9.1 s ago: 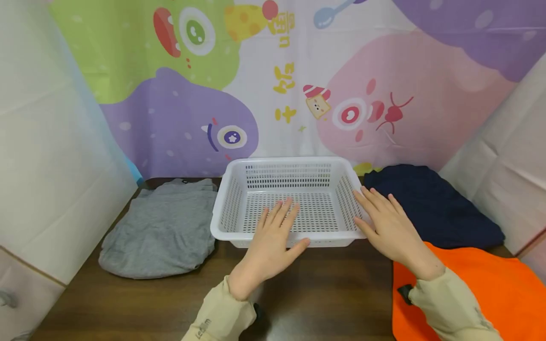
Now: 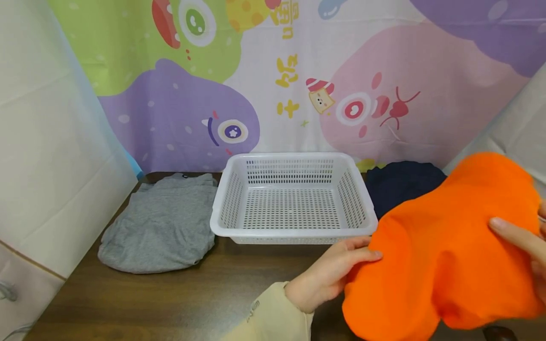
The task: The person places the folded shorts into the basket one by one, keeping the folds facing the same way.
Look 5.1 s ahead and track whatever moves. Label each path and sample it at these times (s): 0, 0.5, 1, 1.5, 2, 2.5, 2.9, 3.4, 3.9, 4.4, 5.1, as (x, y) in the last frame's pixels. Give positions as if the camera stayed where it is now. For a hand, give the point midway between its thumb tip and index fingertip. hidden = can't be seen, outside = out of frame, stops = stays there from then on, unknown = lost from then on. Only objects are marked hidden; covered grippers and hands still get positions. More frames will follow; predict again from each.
folded orange shorts: (445, 251) (432, 241) (408, 224) (387, 211) (366, 202) (345, 195) (329, 192) (313, 189) (300, 184) (294, 190) (293, 200)
left hand: (378, 244) (368, 232) (352, 221) (335, 210) (317, 197) (298, 186) (284, 178) (270, 166) (260, 159) (258, 165) (257, 181)
right hand: (482, 224) (468, 188) (441, 176) (418, 166) (401, 158) (378, 153) (361, 154) (347, 152) (334, 155) (328, 165) (322, 182)

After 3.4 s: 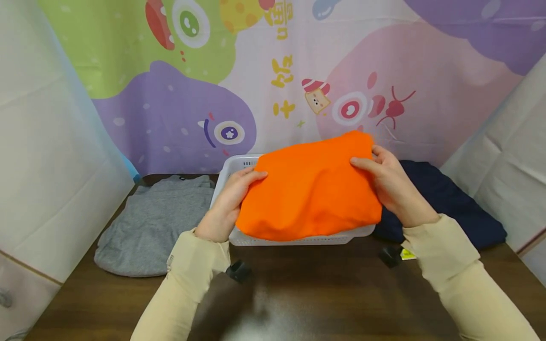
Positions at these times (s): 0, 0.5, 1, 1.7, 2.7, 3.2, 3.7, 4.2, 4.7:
folded orange shorts: (310, 189) (296, 185) (291, 191) (290, 201) stops
left hand: (266, 167) (256, 160) (255, 166) (254, 182) (247, 188) (252, 200) (252, 211) (254, 219) (256, 222)
right hand: (343, 152) (331, 155) (324, 165) (319, 182) (326, 185) (321, 189) (321, 197) (322, 213) (320, 215)

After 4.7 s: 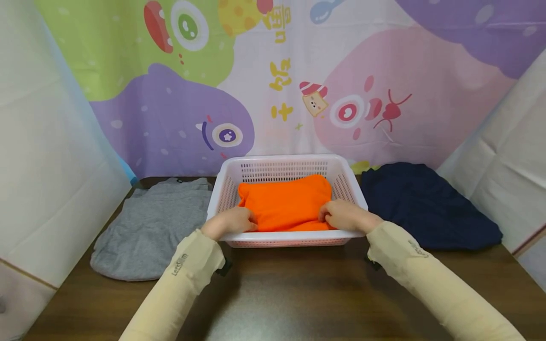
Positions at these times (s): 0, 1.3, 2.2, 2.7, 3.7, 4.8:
folded navy shorts: (428, 207) (428, 207) (428, 207) (428, 207) (427, 206) (430, 244)
left hand: (255, 224) (282, 213) (332, 238) (355, 261) (364, 269) (359, 265)
right hand: (319, 217) (344, 202) (390, 209) (405, 229) (405, 238) (421, 285)

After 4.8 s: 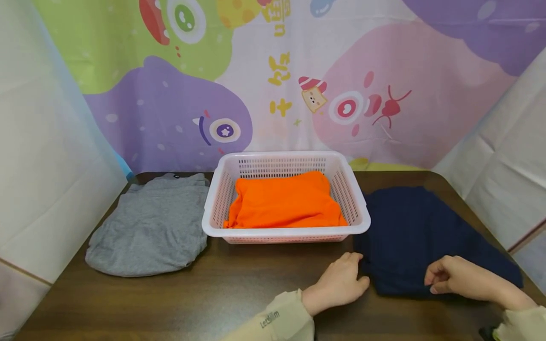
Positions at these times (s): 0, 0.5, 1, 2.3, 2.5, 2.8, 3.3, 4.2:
folded navy shorts: (428, 242) (425, 247) (426, 247) (433, 258) (433, 259) (433, 259) (435, 260) (442, 259)
left hand: (357, 262) (365, 263) (370, 264) (381, 265) (381, 267) (383, 272) (382, 265) (385, 264)
right hand: (418, 282) (425, 243) (455, 232) (450, 249) (454, 249) (450, 249) (452, 247) (460, 224)

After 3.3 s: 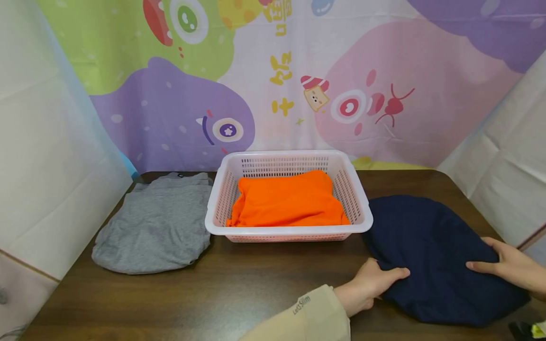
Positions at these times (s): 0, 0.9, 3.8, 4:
folded navy shorts: (438, 260) (444, 258) (428, 189) (414, 184)
left hand: (385, 265) (388, 263) (342, 199) (333, 194)
right hand: (456, 247) (464, 223) unknown

